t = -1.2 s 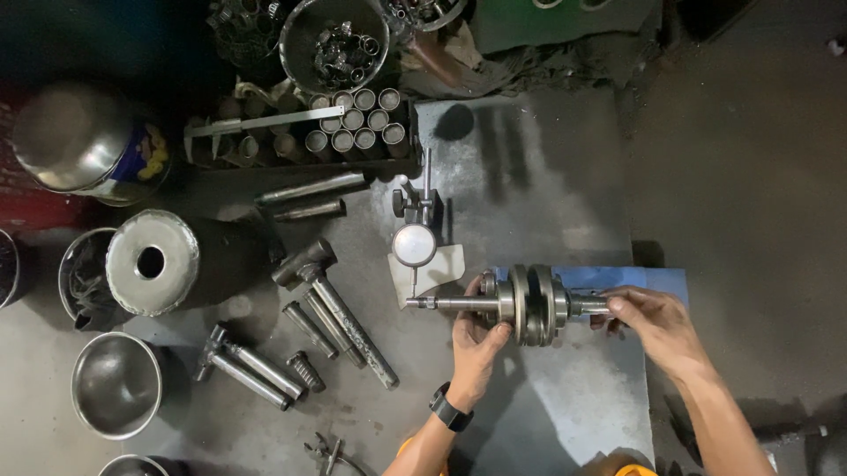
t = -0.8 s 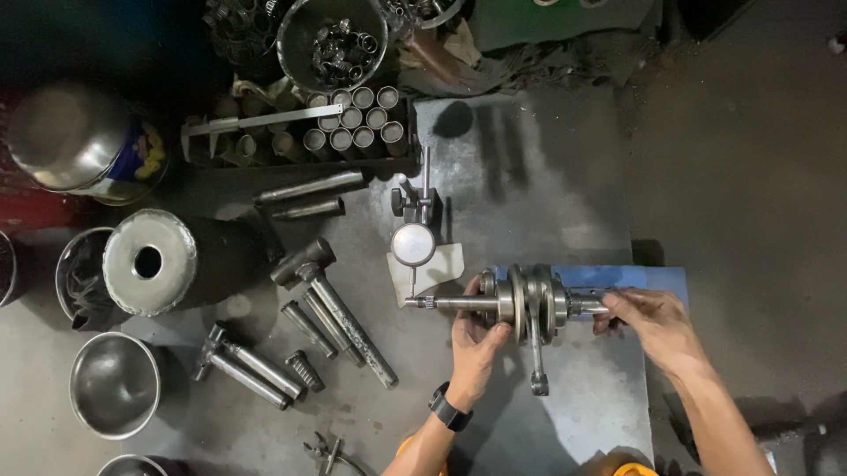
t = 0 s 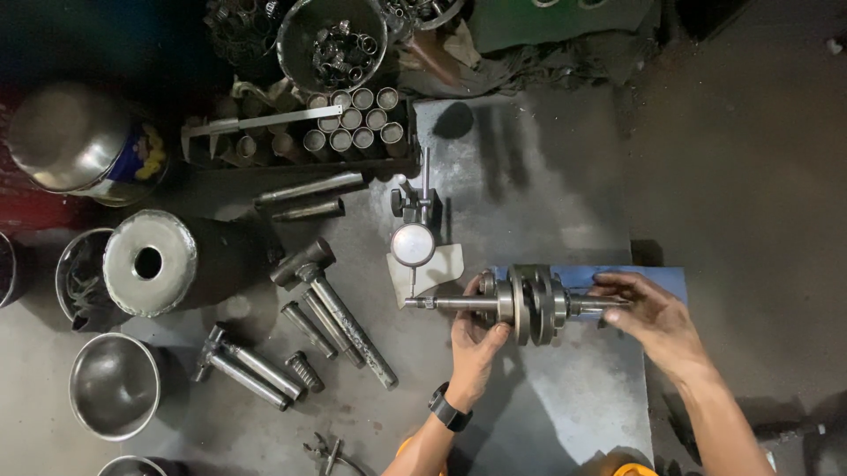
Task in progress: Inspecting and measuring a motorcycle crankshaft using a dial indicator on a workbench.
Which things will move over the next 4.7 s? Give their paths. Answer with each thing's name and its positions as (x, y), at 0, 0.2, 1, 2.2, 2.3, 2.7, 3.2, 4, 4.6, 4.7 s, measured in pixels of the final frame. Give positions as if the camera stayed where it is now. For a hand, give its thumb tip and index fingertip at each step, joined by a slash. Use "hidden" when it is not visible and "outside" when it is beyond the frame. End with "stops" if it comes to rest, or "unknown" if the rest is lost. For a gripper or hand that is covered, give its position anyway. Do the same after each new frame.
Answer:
steel motorcycle crankshaft with connecting rod: (532, 304) (531, 304) (532, 304) (530, 304) (530, 304) (530, 303) (546, 306) (571, 321) stops
left hand: (506, 327)/(482, 277) (506, 327)/(480, 279) (504, 327)/(478, 279) (503, 327)/(477, 280) (503, 326)/(477, 279) (489, 329)/(469, 286) (429, 242)/(397, 182) (424, 230)/(414, 181) stops
right hand: (602, 323)/(600, 282) (611, 301)/(599, 288) (603, 319)/(603, 301) (601, 319)/(601, 300) (600, 321)/(600, 299) (613, 306)/(609, 303) (621, 323)/(622, 301) (647, 307)/(634, 307) (637, 316)/(630, 300) (646, 313)/(631, 305)

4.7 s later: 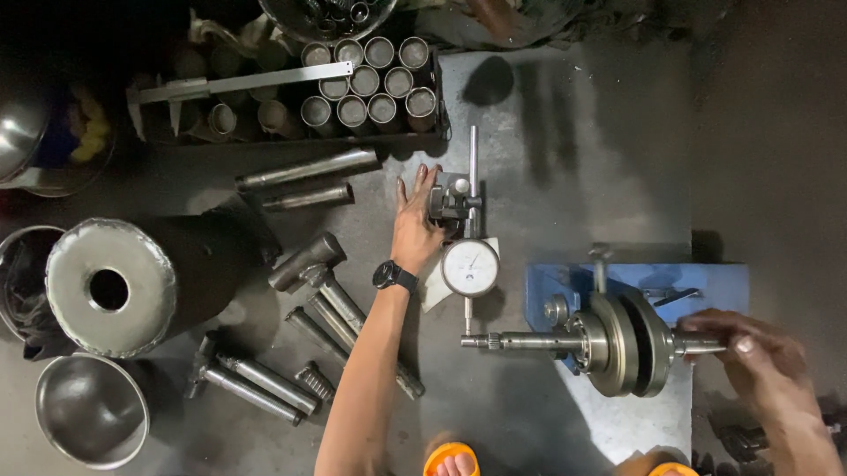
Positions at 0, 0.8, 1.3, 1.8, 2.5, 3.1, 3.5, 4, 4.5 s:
steel motorcycle crankshaft with connecting rod: (627, 344) (632, 349) (635, 350) (631, 348) (629, 346) (628, 346) (627, 347) (596, 350) (574, 330)
left hand: (441, 223)/(437, 166) (442, 226)/(438, 168) (447, 222)/(437, 167) (442, 222)/(437, 166) (451, 227)/(435, 166) (436, 224)/(430, 163) (447, 229)/(429, 165) (457, 332)/(424, 302) (500, 348)/(501, 329)
right hand: (727, 340)/(697, 323) (724, 347)/(703, 327) (719, 343)/(719, 338) (723, 351)/(713, 324) (717, 351)/(715, 332) (736, 330)/(714, 328) (712, 353)/(713, 336) (721, 337)/(697, 307) (662, 353)/(646, 319)

